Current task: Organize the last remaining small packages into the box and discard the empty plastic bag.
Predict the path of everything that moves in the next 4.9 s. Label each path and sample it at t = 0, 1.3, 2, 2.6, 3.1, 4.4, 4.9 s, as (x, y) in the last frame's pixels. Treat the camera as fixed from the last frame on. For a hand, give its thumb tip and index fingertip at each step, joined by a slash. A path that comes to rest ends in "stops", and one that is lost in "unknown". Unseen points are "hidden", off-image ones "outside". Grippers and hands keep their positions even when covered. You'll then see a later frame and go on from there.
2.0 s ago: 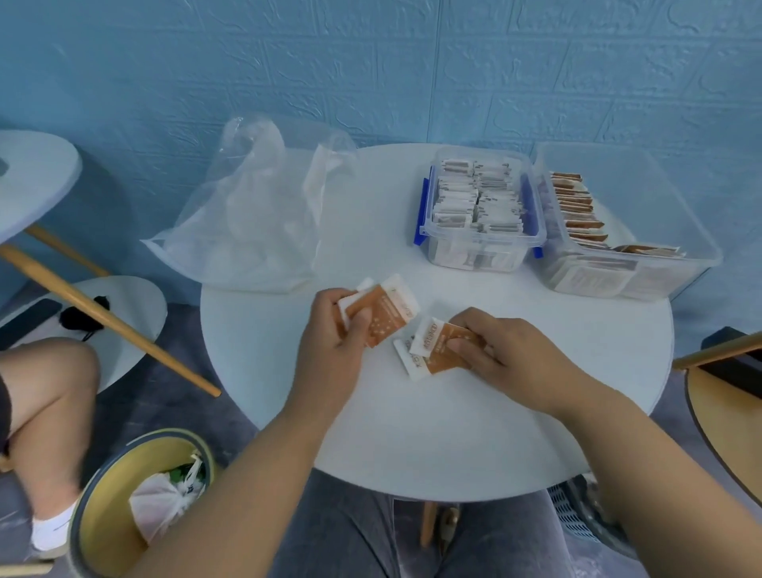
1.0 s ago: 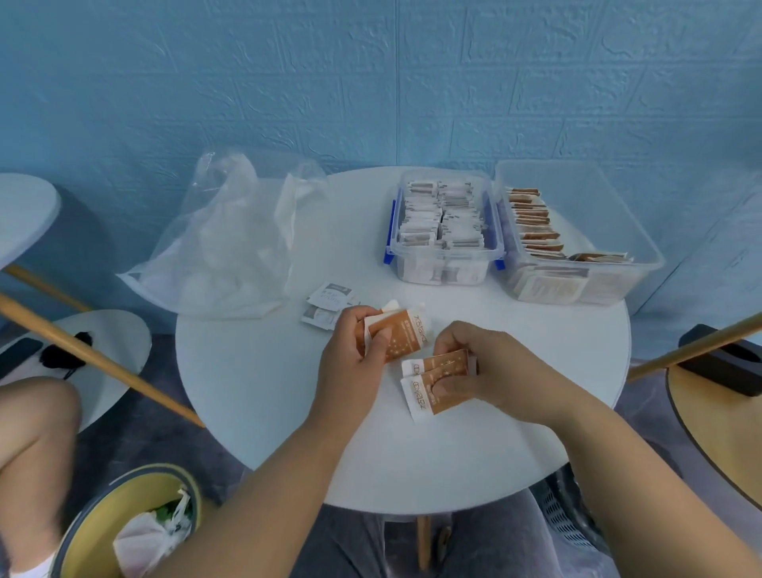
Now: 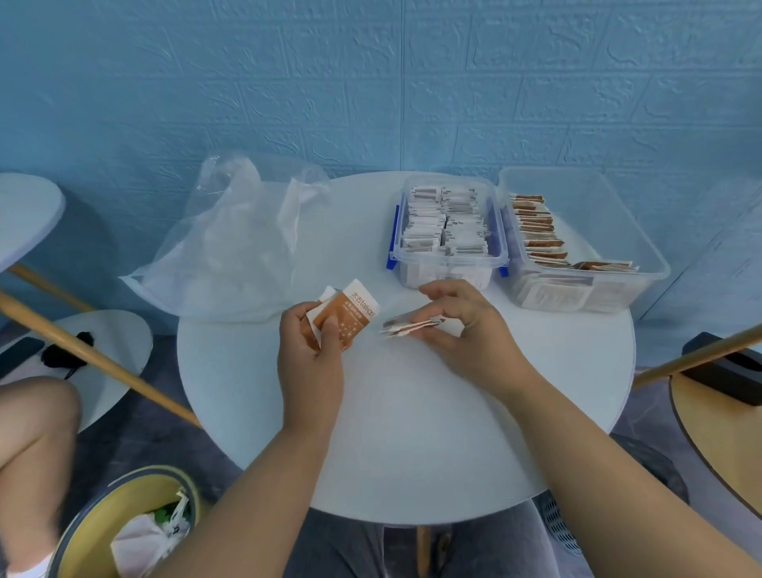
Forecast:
stack of orange packets: (343, 315) (487, 368) (488, 355) (623, 213) (592, 248) hidden (603, 253)
bunch of white packets: (337, 313) (337, 313) (337, 313) (337, 313) (337, 313) (337, 313) (375, 328)
small white packet: hidden (403, 348) (403, 348) (403, 348) (403, 348) hidden (423, 354)
left hand: (328, 312)/(319, 303) (505, 389)/(494, 336) (491, 371)/(489, 340) (579, 244)/(562, 219) (559, 263)/(542, 251) (453, 280)/(449, 262) (379, 338)/(384, 319)
right hand: (410, 331)/(406, 317) (487, 381)/(494, 317) (493, 372)/(498, 334) (622, 224)/(628, 196) (594, 240)/(576, 221) (542, 227)/(528, 228) (409, 372)/(397, 354)

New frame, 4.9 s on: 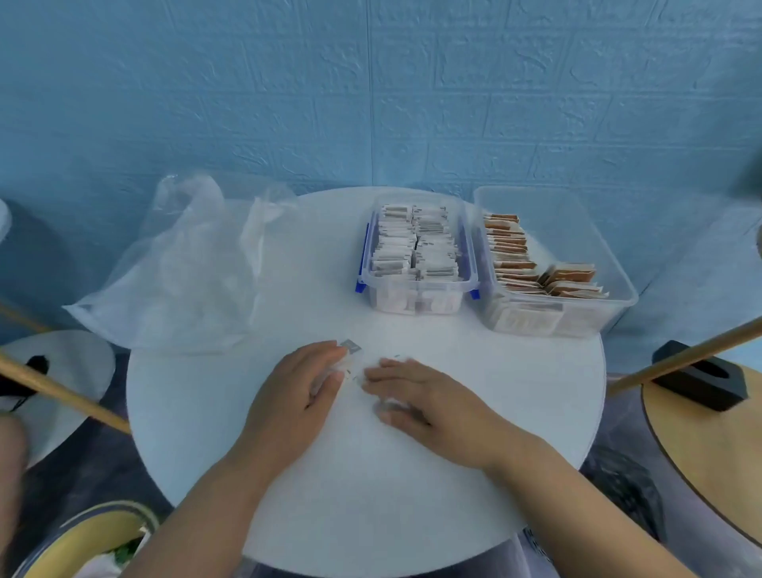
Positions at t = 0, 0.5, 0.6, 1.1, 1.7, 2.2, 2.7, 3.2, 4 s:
bunch of white packets: (337, 361) (335, 372) (335, 375) (309, 390) (348, 311) (368, 222) (349, 223) stops
small white packet: (391, 384) (402, 381) (404, 378) (357, 384) (397, 311) (446, 239) (395, 248) (389, 256) (388, 263)
left hand: (341, 372)/(349, 348) (334, 390)/(322, 343) (330, 394)/(326, 346) (326, 396)/(303, 352) (366, 306)/(366, 294) (366, 220)/(360, 210) (353, 223)/(348, 212) stops
right hand: (374, 408)/(363, 386) (383, 399)/(395, 356) (388, 397)/(398, 362) (348, 390)/(341, 348) (378, 319)/(384, 303) (443, 236)/(434, 230) (392, 242)/(381, 233) (388, 247)/(388, 249) (388, 249)/(386, 256)

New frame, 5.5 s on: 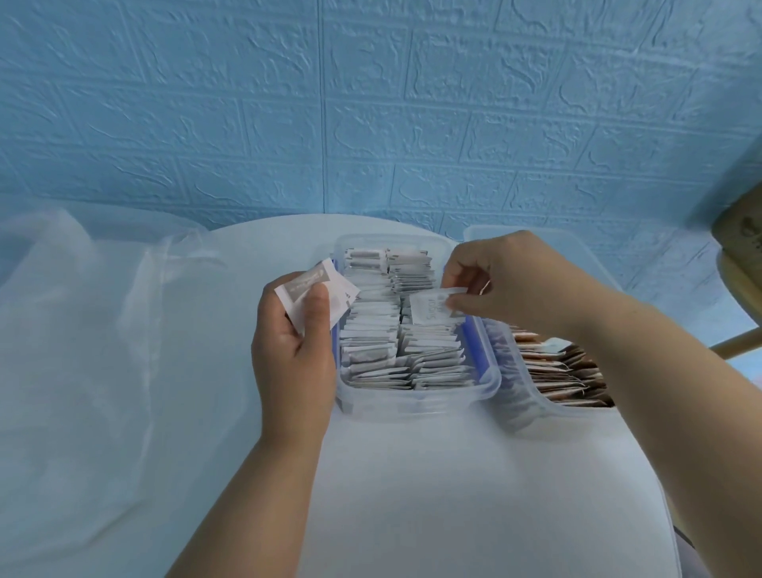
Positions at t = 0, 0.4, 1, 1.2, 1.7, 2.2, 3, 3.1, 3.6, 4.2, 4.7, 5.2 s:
bunch of white packets: (317, 296) (317, 295) (318, 294) (326, 297) (333, 295) (324, 291) (327, 292) (333, 293) (364, 291) (433, 301) (423, 315) (425, 316)
left hand: (312, 286)/(312, 278) (312, 286)/(310, 278) (315, 285)/(313, 277) (340, 285)/(330, 280) (343, 292)/(341, 280) (326, 289)/(324, 274) (332, 287)/(321, 283) (337, 288)/(324, 287) (369, 292)/(366, 295) (332, 292)/(332, 276) (333, 292)/(336, 275) (379, 294)/(383, 290)
right hand: (451, 299)/(449, 293) (428, 317)/(430, 316) (433, 318)/(428, 322) (432, 314)/(429, 319) (382, 288)/(391, 279) (436, 297)/(440, 291) (427, 306)/(421, 306) (430, 305)/(423, 306) (375, 299)/(373, 293) (445, 284)/(443, 286) (413, 308)/(416, 307) (422, 313)/(421, 310)

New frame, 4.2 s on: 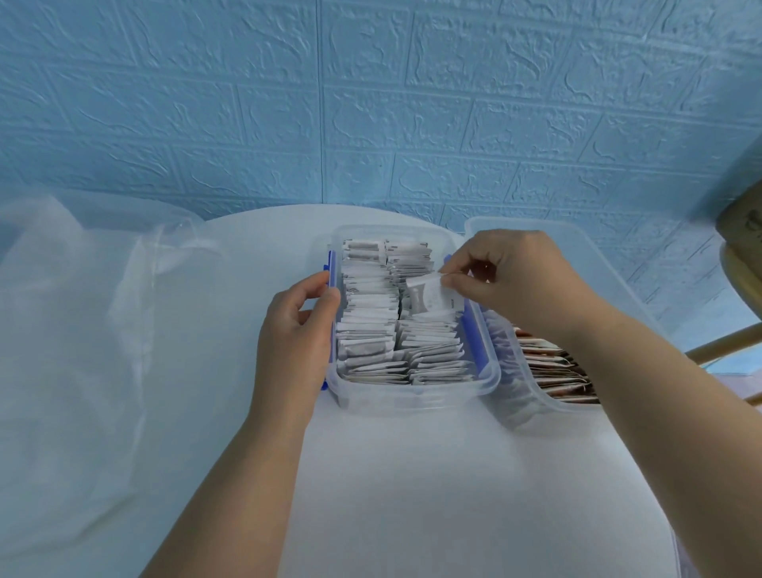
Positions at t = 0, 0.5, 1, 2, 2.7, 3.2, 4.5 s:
plastic box with blue latches: (408, 324) (408, 324) (408, 324) (408, 324) (421, 318) (399, 307) (379, 304)
large clear plastic box: (562, 324) (562, 324) (562, 324) (562, 324) (579, 330) (541, 307) (528, 303)
stack of orange packets: (623, 338) (623, 338) (623, 338) (623, 338) (623, 338) (623, 338) (554, 322)
bunch of white packets: (433, 294) (422, 309) (425, 310) (424, 313) hidden hidden hidden
left hand: (330, 284)/(330, 268) (331, 285)/(334, 267) (378, 286)/(382, 282) (417, 308)/(413, 313) (473, 400)/(461, 381) (448, 377)/(435, 357) (520, 344)/(510, 335)
right hand: (446, 277)/(444, 279) (413, 301)/(416, 300) (422, 307)/(421, 303) (436, 311)/(437, 312) (575, 424)/(567, 389) (541, 375)/(534, 363) (543, 293)/(524, 298)

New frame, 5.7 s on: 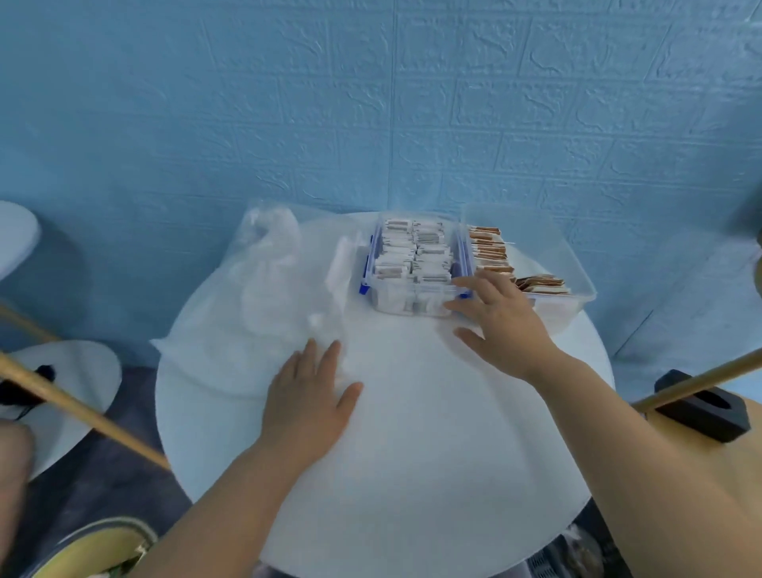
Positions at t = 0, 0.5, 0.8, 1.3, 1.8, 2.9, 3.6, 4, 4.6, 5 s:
clear plastic bag: (272, 300) (287, 340) (323, 362) (363, 386) (380, 419) (393, 405) (447, 423) outside outside (625, 543)
left hand: (355, 373)/(334, 331) (331, 446)/(306, 362) (338, 474)/(326, 407) (363, 455)/(358, 360) (382, 432)/(363, 379) (375, 377)/(371, 337) (464, 435)/(410, 333) (694, 535)/(667, 485) (633, 564)/(638, 551) (604, 534)/(603, 522)
right hand: (459, 336)/(450, 309) (347, 433)/(346, 374) (378, 438)/(374, 422) (371, 417)/(370, 316) (389, 426)/(402, 382) (418, 377)/(410, 350) (465, 396)/(473, 365) (718, 546)/(703, 504) outside/(657, 570) (615, 547)/(622, 536)

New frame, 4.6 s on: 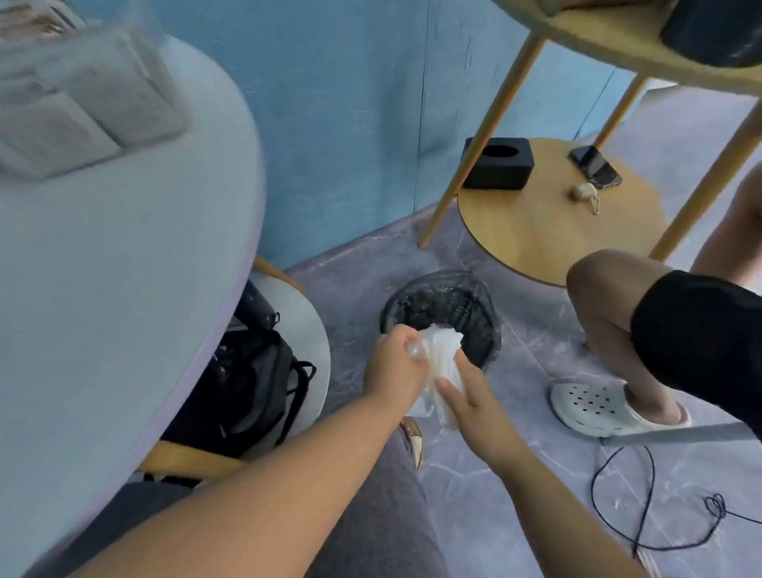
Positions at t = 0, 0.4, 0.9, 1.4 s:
clear plastic bag: (436, 367) (440, 331) (439, 345) (434, 340)
left hand: (419, 352)/(422, 337) (429, 327)/(430, 316) (436, 341)/(431, 334) (426, 330)/(421, 322)
right hand: (437, 372)/(433, 346) (440, 331)/(446, 318) (440, 344)/(448, 337) (442, 342)/(444, 324)

